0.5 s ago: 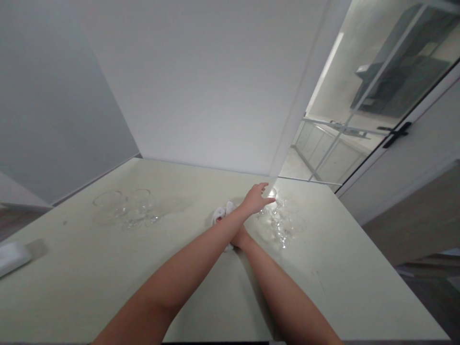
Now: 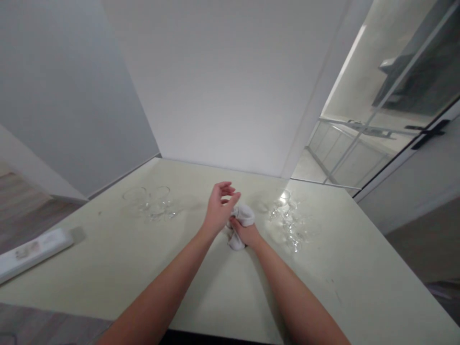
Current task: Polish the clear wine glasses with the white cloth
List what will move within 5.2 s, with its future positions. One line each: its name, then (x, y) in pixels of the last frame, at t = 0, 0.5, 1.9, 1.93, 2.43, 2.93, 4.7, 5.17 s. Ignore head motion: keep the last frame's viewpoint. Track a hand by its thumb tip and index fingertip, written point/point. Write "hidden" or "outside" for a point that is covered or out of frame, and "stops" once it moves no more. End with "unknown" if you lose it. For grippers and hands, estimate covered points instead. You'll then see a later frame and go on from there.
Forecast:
white cloth: (241, 222) (239, 221) (242, 211) (242, 212) (249, 219) hidden (239, 237) (239, 240)
clear wine glass: (163, 200) (163, 200) (220, 233) (221, 230) (235, 212) (232, 213) (233, 224) (231, 225)
left hand: (240, 194)/(231, 185) (179, 213)/(168, 215) (237, 225)/(230, 232) (239, 228)/(231, 234) (233, 220)/(231, 222) (228, 221)/(226, 212) (221, 222)/(221, 230) (217, 219)/(220, 230)
right hand: (231, 218)/(228, 217) (231, 219)/(230, 213) (257, 204)/(244, 204) (258, 204)/(243, 204) (270, 205)/(241, 204) unknown

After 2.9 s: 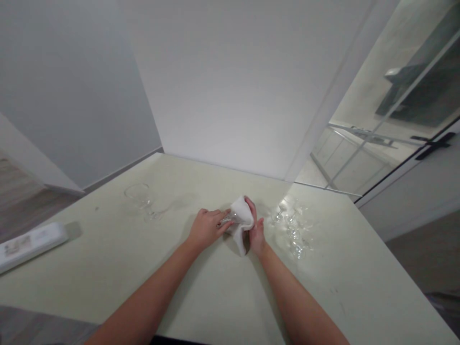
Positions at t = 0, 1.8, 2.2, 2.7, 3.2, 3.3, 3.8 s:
clear wine glass: (236, 216) (238, 227) (237, 228) (239, 226) (238, 231) stops
left hand: (232, 223)/(230, 213) (226, 224)/(225, 233) (222, 222)/(224, 232) (216, 219)/(221, 229) (216, 227)/(220, 235) (216, 227)/(220, 235) (216, 231)/(220, 236)

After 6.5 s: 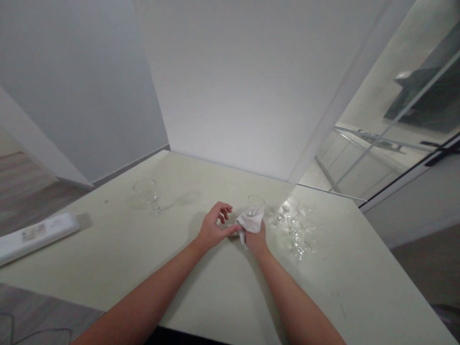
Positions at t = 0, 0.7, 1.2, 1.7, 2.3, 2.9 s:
white cloth: hidden (236, 239) (241, 245) (244, 240) (247, 235) (234, 236)
clear wine glass: hidden (233, 215) (233, 216) (219, 207) (232, 221) (215, 204)
left hand: (239, 226)/(231, 213) (236, 225)/(236, 206) (237, 225)/(239, 209) (225, 209)/(220, 193) (240, 233)/(233, 208) (226, 206)/(213, 190)

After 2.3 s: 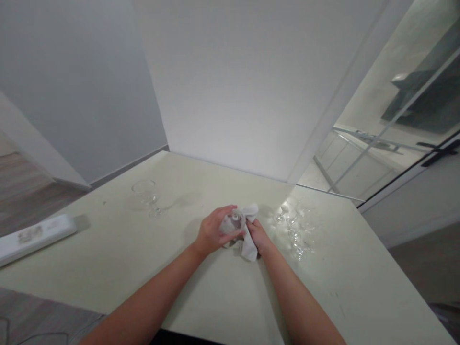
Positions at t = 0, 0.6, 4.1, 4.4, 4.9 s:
white cloth: (247, 236) (234, 236) hidden (245, 233) (248, 235)
clear wine glass: (232, 221) (215, 204) hidden hidden hidden
clear wine glass: (146, 194) (146, 194) (238, 230) (237, 223) (239, 222)
left hand: (240, 234)/(233, 208) (226, 207)/(212, 190) (234, 237)/(237, 226) (235, 233)/(234, 225) (232, 221)/(233, 222)
right hand: (240, 219)/(236, 218) (233, 233)/(232, 229) unknown

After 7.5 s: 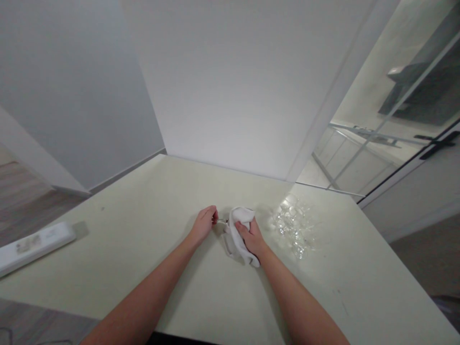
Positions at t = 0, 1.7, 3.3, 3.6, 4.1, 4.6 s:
white cloth: (239, 237) (240, 247) (242, 236) (248, 230) (246, 226) (239, 236)
clear wine glass: (234, 224) (236, 230) (241, 220) (248, 221) (249, 212) (237, 219)
left hand: (216, 208)/(217, 219) (220, 208)/(220, 220) (222, 207)/(221, 215) (242, 226)/(239, 230) (238, 228)/(231, 212) (236, 228)/(231, 213)
right hand: (236, 224)/(239, 213) (235, 233)/(234, 223) (250, 216)/(243, 215) (251, 215)/(250, 213) (239, 222)/(240, 215) (229, 232)/(227, 223)

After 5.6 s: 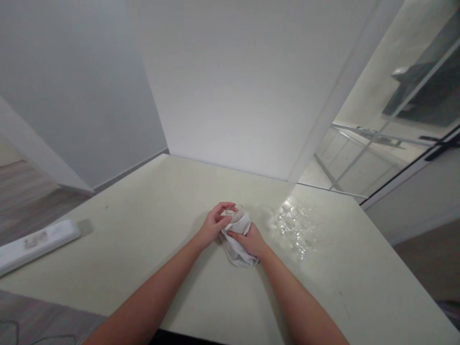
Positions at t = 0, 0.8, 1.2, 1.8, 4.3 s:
left hand: (233, 218)/(234, 207) (238, 226)/(236, 209) (231, 217)/(233, 204) (235, 224)/(228, 202) (254, 218)/(252, 204)
right hand: (230, 234)/(229, 223) (229, 234)/(226, 225) (238, 230)/(236, 222) (245, 216)/(239, 214) (251, 211)/(241, 216)

